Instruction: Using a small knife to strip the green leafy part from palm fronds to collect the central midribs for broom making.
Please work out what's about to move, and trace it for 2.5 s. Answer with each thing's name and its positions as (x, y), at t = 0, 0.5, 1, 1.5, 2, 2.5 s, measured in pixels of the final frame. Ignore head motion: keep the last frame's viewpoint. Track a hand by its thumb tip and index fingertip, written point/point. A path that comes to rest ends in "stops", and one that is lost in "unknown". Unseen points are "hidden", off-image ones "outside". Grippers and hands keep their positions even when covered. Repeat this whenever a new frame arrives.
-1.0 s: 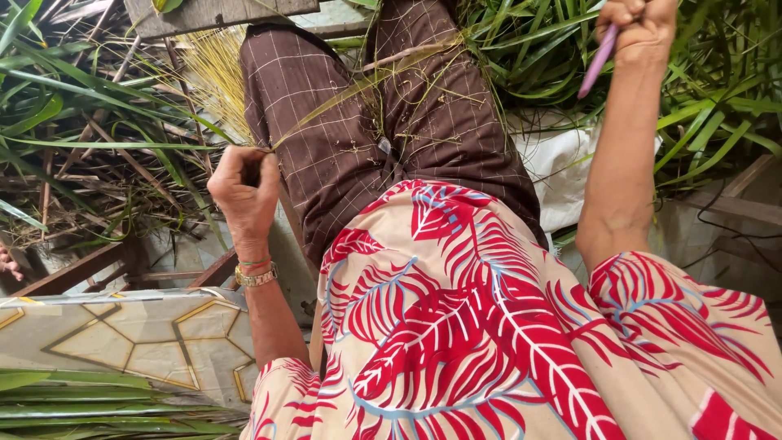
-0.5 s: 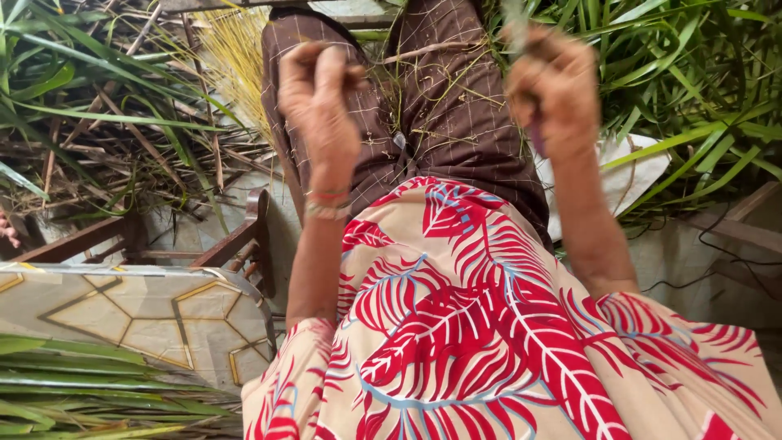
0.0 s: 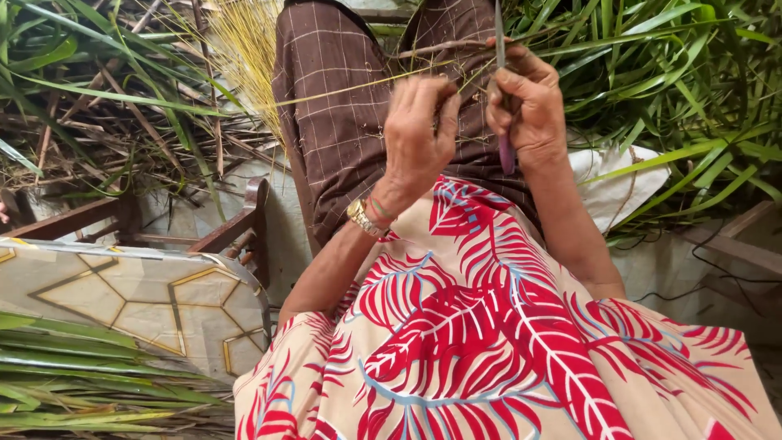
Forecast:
small knife with purple handle: (503, 100) (511, 112) (615, 73) (506, 132) (463, 13) (395, 149)
thin yellow-green palm midrib: (373, 83) (359, 144) (351, 119) (353, 56) hidden hidden
left hand: (451, 91)/(450, 82) (459, 83)/(460, 89) (477, 75)/(488, 62) outside unknown
right hand: (493, 78)/(498, 54) (499, 82)/(500, 50) outside (494, 25)/(497, 27) outside (347, 130)/(338, 111)

